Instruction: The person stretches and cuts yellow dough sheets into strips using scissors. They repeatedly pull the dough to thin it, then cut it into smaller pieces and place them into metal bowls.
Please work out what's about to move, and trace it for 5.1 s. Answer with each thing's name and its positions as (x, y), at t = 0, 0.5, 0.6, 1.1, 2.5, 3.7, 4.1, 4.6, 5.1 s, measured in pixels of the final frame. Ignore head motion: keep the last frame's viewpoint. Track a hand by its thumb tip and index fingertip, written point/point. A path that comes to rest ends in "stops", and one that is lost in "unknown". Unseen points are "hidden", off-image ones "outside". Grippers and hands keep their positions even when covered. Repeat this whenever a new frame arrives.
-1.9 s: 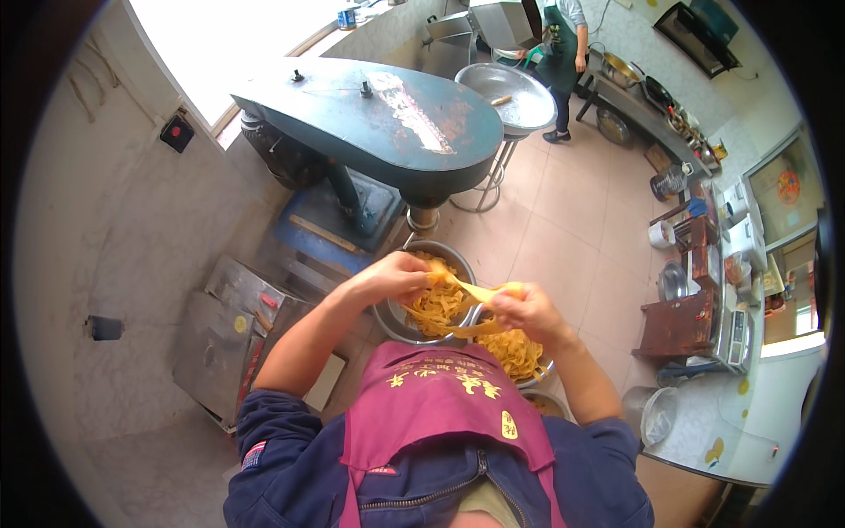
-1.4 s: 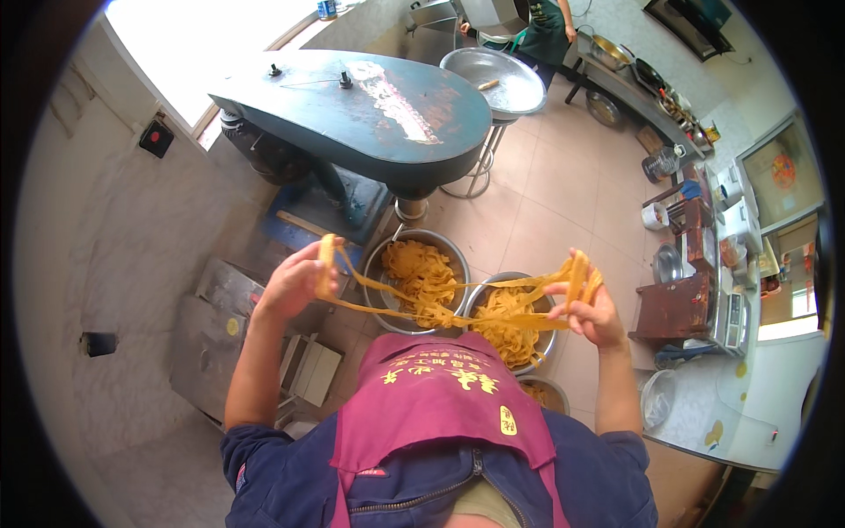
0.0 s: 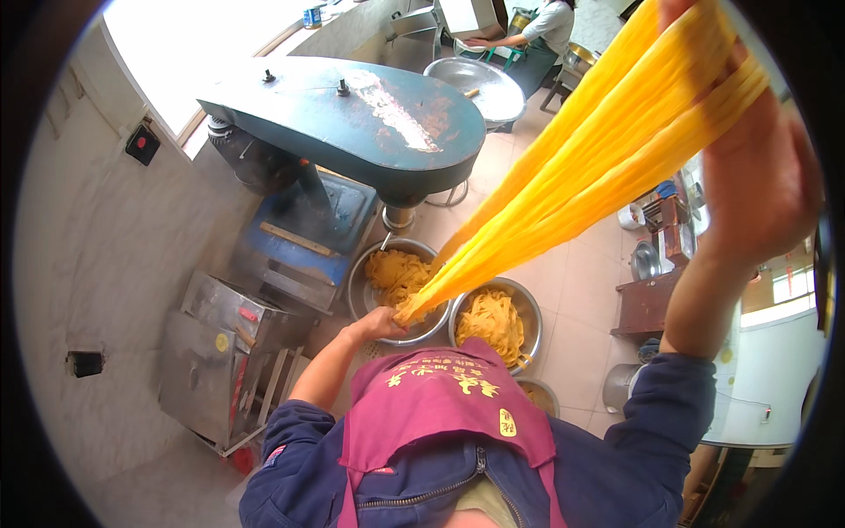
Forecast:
bunch of long yellow dough strips: (581, 165) (576, 158) (561, 191) (436, 276) (446, 298) (455, 282) (451, 295) (446, 283) (446, 303)
left hand: (403, 335)/(405, 328) (386, 305)/(384, 302) (378, 296)/(377, 295) (388, 260)/(383, 260) (422, 267)/(435, 264) (277, 293)/(277, 267) (384, 300)/(394, 268) (445, 304)/(446, 288) (289, 289)/(298, 291)

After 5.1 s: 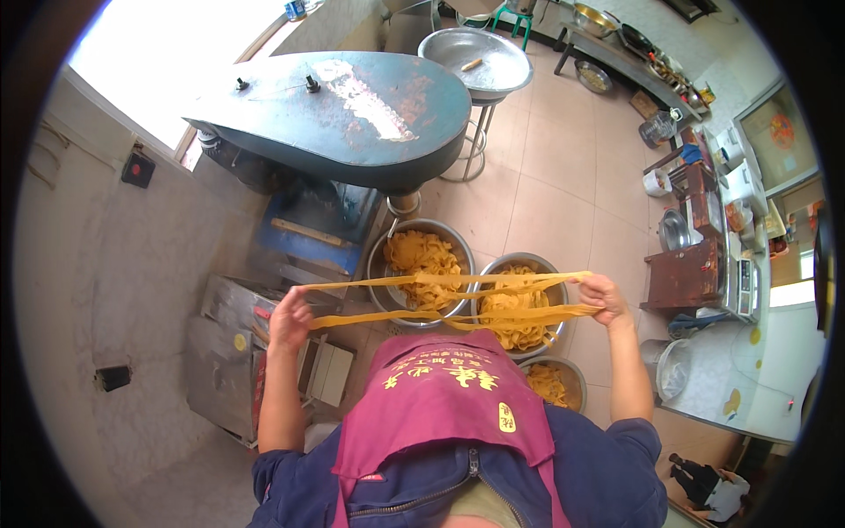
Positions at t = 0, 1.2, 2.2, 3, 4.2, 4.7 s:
bunch of long yellow dough strips: (449, 296) (482, 286) (464, 288) (439, 268) (426, 277) (428, 275)
left hand: (293, 288)/(303, 289) (455, 303)/(462, 272) (384, 266)/(389, 264) (267, 266)/(294, 255) (393, 267)/(405, 269) (344, 305)/(345, 281)
right hand: (585, 277)/(574, 282) (505, 307)/(491, 256) (537, 292)/(526, 296) (571, 238)/(543, 232) (446, 273)/(445, 277) (541, 254)/(527, 248)

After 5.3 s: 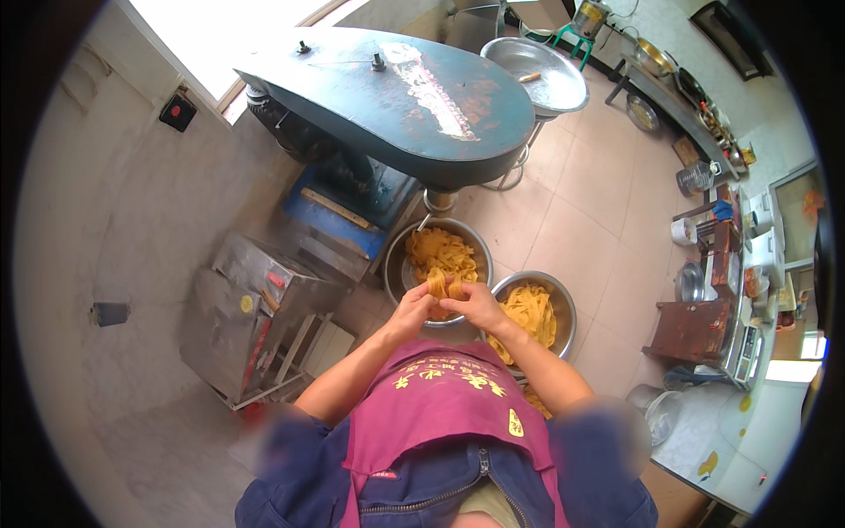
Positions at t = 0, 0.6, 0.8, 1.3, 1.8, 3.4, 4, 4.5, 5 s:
bunch of long yellow dough strips: (444, 288) (444, 283) (445, 281) (436, 280) (471, 294) (451, 271) (449, 287) (472, 288) (456, 311)
left hand: (433, 300)/(448, 281) (310, 310)/(310, 294) (291, 311)/(289, 297) (285, 308)/(282, 288) (477, 331)/(496, 316) (395, 264)/(400, 265) (427, 259)/(432, 258) (451, 317)/(460, 310) (434, 270)/(424, 261)
right hand: (444, 300)/(444, 297) (579, 286)/(572, 282) (611, 287)/(606, 282) (603, 297)/(597, 286) (494, 313)/(483, 281) (504, 287)/(490, 283) (475, 295)/(473, 291) (471, 278)/(462, 274) (481, 311)/(479, 307)

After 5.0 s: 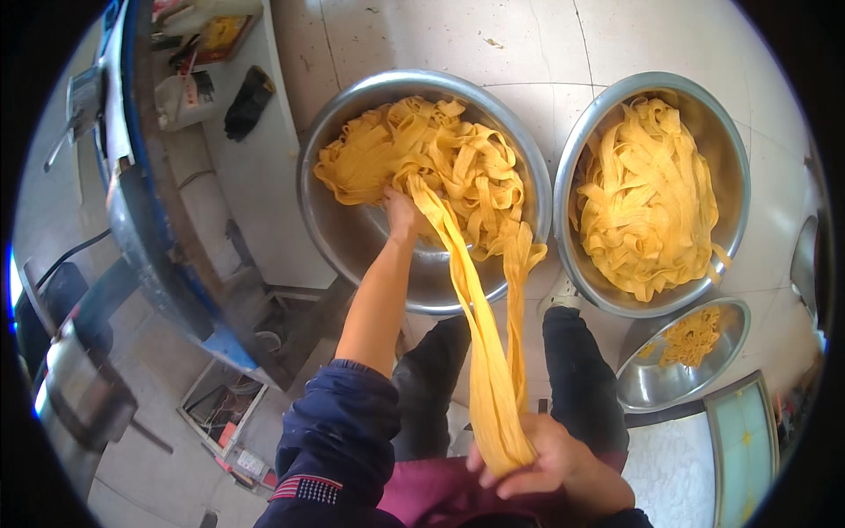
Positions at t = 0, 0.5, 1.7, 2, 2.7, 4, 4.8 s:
bunch of long yellow dough strips: (482, 343) (499, 288) outside outside hidden hidden hidden
left hand: (423, 189)/(397, 183) (401, 272)/(394, 240) (278, 484)/(279, 464) (299, 462)/(302, 440) (312, 503)/(406, 519) unknown
right hand: (492, 483)/(483, 471) (512, 409)/(503, 395) outside unknown

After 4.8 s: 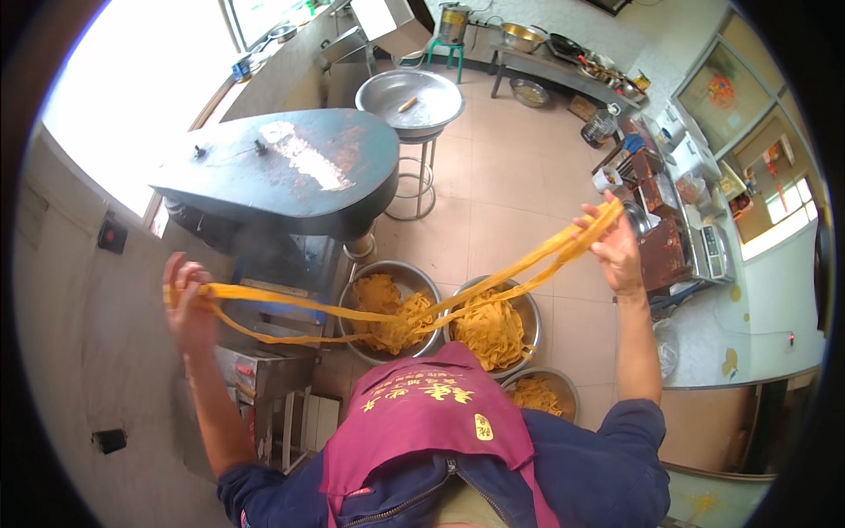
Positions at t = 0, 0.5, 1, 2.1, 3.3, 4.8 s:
bunch of long yellow dough strips: (422, 314) (484, 267) (481, 255) (484, 257) (411, 274) (424, 263)
left hand: (201, 286)/(184, 257) (453, 292)/(453, 279) (449, 317)/(447, 300) (417, 282)/(430, 302) (345, 290)/(401, 286) (416, 242)/(419, 199)
right hand: (597, 245)/(608, 193) (513, 268)/(511, 163) (508, 260)/(509, 148) (513, 267)/(507, 163) (461, 290)/(428, 266) (463, 276)/(426, 206)

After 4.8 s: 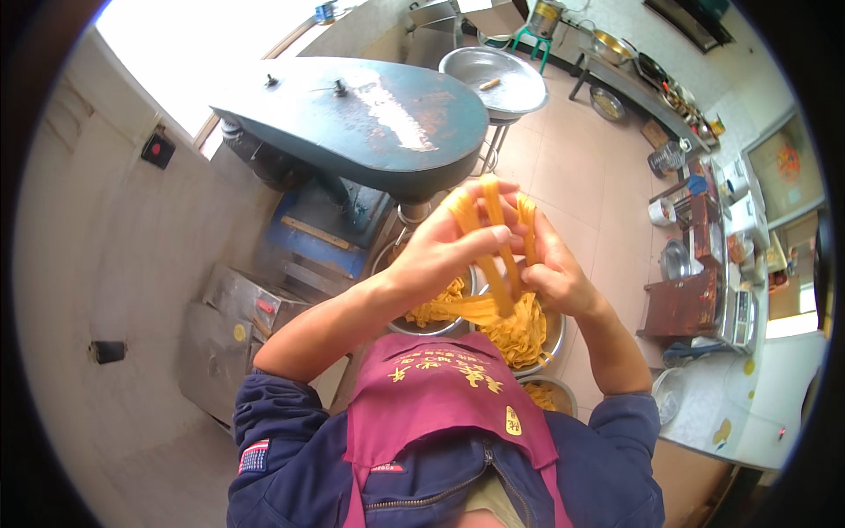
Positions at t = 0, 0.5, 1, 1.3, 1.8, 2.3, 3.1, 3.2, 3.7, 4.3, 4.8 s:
bunch of long yellow dough strips: (496, 251) (551, 274) (607, 229) (432, 251) (416, 243) (448, 271) (432, 288) (435, 290) (436, 250) (445, 283) (506, 269)
left hand: (499, 229)/(508, 185) (403, 234)/(418, 233) (383, 250)/(389, 246) (368, 233)/(382, 227) (405, 236)/(439, 228) (414, 270)/(438, 256) (275, 231)/(253, 188) (303, 239)/(291, 192) (439, 261)/(438, 206) (241, 241)/(244, 212) (474, 298)/(489, 245)
right hand: (530, 275)/(509, 193) (645, 274)/(603, 157) unknown

